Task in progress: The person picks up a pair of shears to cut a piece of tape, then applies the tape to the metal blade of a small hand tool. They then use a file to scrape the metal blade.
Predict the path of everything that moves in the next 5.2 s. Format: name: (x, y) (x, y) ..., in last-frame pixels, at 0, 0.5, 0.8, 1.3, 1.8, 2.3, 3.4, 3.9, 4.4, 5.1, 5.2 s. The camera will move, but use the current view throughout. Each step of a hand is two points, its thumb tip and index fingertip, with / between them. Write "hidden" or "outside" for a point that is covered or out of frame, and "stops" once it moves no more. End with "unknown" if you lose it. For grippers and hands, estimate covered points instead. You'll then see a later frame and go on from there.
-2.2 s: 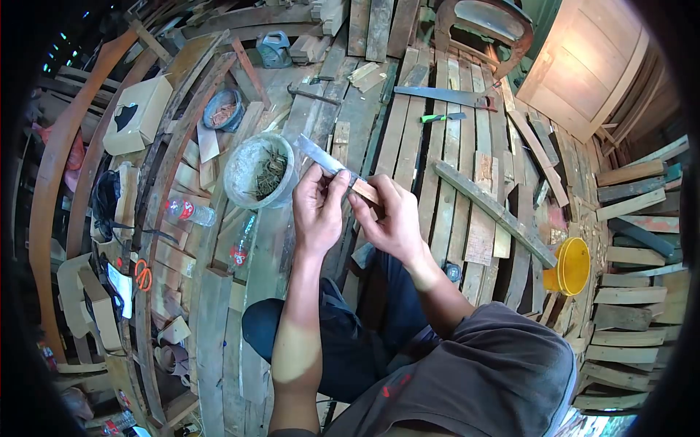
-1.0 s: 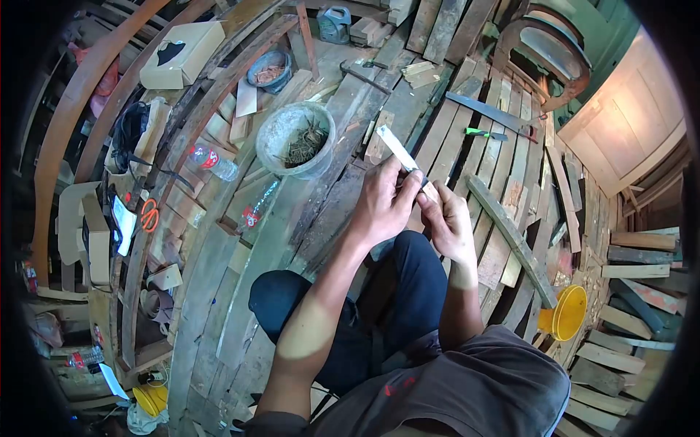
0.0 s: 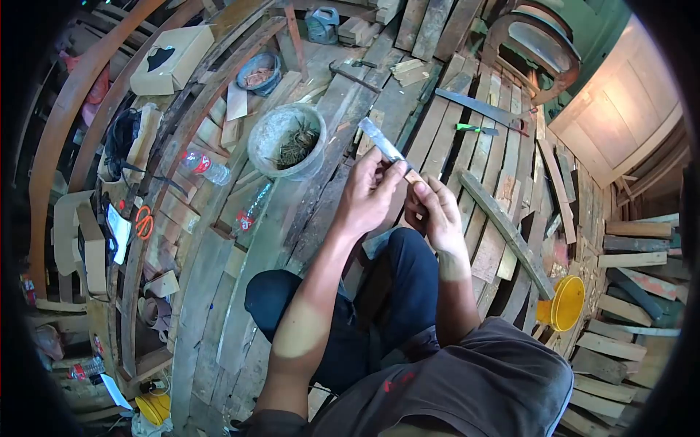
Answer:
small knife with wooden handle: (396, 157) (399, 160) (408, 161) (436, 188) (433, 194) (431, 195) (438, 186) (435, 192) (429, 193) (424, 184) (423, 182)
left hand: (402, 163)/(401, 169) (406, 166)/(404, 171) (413, 167)/(411, 173) (432, 168)/(429, 174) (422, 171)/(424, 173) (413, 158)/(416, 156) (435, 174)/(430, 179) (436, 179)/(426, 185) (427, 174)/(414, 185) (405, 154)/(406, 171) (404, 150)/(406, 166)
right hand: (421, 180)/(417, 201) (423, 183)/(413, 204) (425, 187)/(416, 206) (448, 216)/(439, 231) (446, 227)/(442, 235) (444, 227)/(441, 236) (451, 212)/(440, 224) (451, 211)/(449, 235) (445, 207)/(445, 234) (449, 211)/(441, 234) (447, 210)/(437, 232)

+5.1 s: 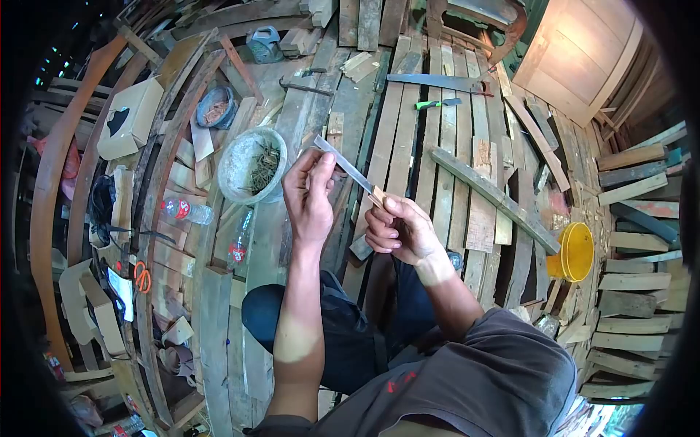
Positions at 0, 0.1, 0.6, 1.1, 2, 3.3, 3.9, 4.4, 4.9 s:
small knife with wooden handle: (357, 176) (356, 174) (355, 178) (363, 173) (367, 172) (374, 172) (381, 177) (381, 172) (381, 179)
left hand: (326, 153)/(335, 168) (325, 149)/(333, 164) (327, 152)/(328, 159) (336, 149)/(339, 148) (346, 154)/(345, 156) (366, 160)/(369, 160) (377, 163)/(380, 154) (374, 171)/(385, 156) (365, 182)/(377, 157)
right hand: (393, 196)/(393, 221) (391, 195)/(389, 220) (371, 209)/(378, 219) (379, 206)/(384, 200) (386, 197)/(382, 215) (384, 204)/(390, 203) (390, 207)/(396, 207) (395, 211)/(404, 197) (405, 215)/(417, 189)

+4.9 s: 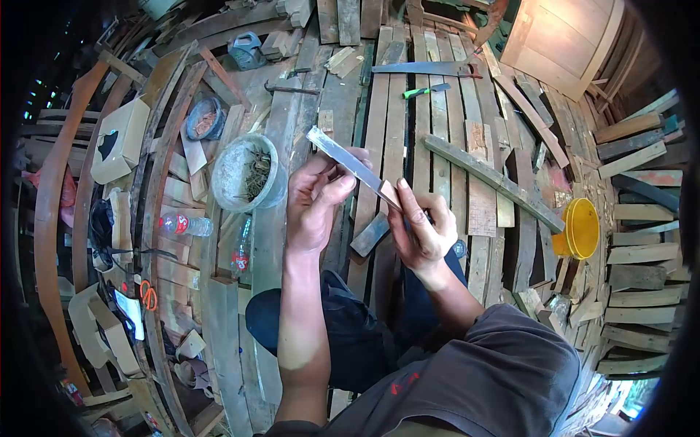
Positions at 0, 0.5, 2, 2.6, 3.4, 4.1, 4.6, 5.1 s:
small knife with wooden handle: (363, 174) (363, 165) (383, 222) (383, 232) (380, 231) (378, 234) (378, 238) (375, 230)
left hand: (345, 179)/(356, 152) (352, 162)/(349, 162) (353, 226)/(348, 230) stops
right hand: (394, 209)/(401, 181) (380, 198)/(385, 181) (388, 245)/(383, 220) (387, 256)/(386, 236) (384, 250)/(380, 230) (380, 254)/(379, 232) (382, 257)/(379, 237) (378, 252)/(377, 230)

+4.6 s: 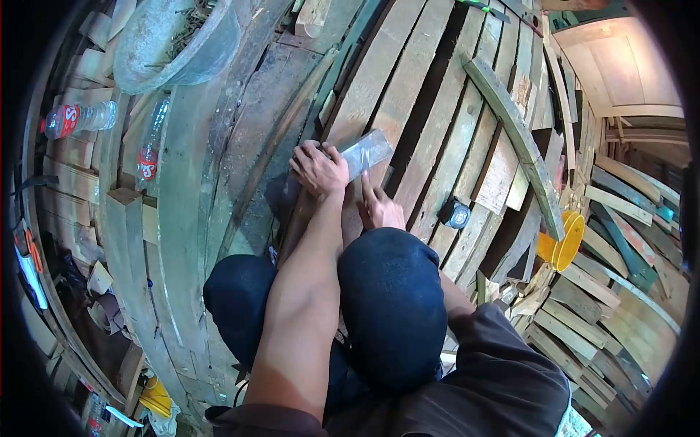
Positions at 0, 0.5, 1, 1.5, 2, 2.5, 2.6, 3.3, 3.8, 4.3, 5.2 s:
small knife with wooden handle: (365, 170) (363, 158) (366, 159) (366, 153) (366, 170) (366, 155) (365, 169) (369, 159) (370, 167) (371, 154) (365, 166)
right hand: (362, 202)/(367, 170) (358, 193)/(366, 158) (364, 194)/(370, 161) (362, 188)/(370, 154) (362, 200)/(368, 167) (363, 193)/(368, 158) (362, 200)/(367, 167) (369, 198)/(372, 165) (366, 200)/(373, 168) (369, 190)/(376, 156) (363, 199)/(369, 167)

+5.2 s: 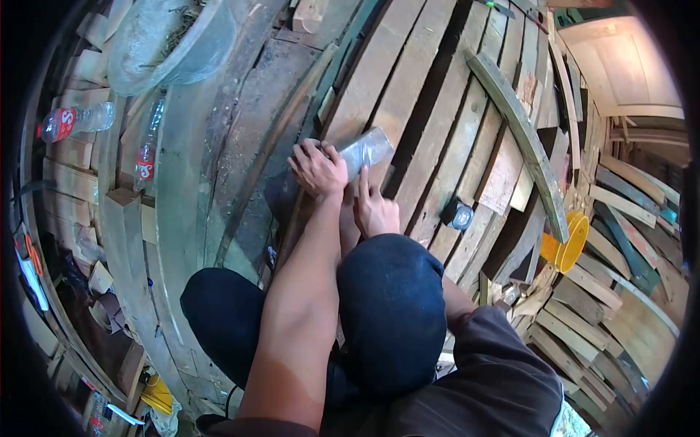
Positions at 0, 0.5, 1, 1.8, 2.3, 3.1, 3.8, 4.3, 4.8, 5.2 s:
small knife with wooden handle: (364, 166) (364, 165) (368, 158) (367, 161) (366, 154) (365, 163) (371, 149) (369, 162) (370, 158) (369, 165)
right hand: (363, 199)/(369, 167) (364, 201)/(367, 169) (366, 192)/(372, 158) (366, 180)/(375, 176) (364, 185)/(367, 154) (364, 200)/(367, 165) (368, 182)/(374, 150) (365, 194)/(373, 161) (365, 195)/(372, 161) (363, 199)/(371, 167)

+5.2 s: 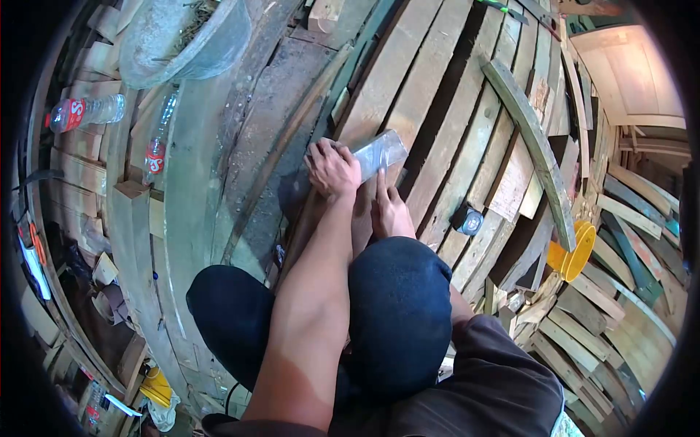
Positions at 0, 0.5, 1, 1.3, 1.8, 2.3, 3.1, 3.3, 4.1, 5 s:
small knife with wooden handle: (382, 167) (386, 160) (391, 147) (391, 150) (383, 160) (387, 168) (398, 149) (389, 167) (387, 158) (383, 164)
right hand: (375, 201)/(384, 169) (379, 195)/(389, 163) (385, 181)/(394, 149) (384, 185)/(394, 149) (381, 198)/(387, 162) (382, 208)/(390, 171) (389, 186)/(402, 147) (383, 201)/(395, 163) (379, 195)/(390, 159) (378, 200)/(385, 165)

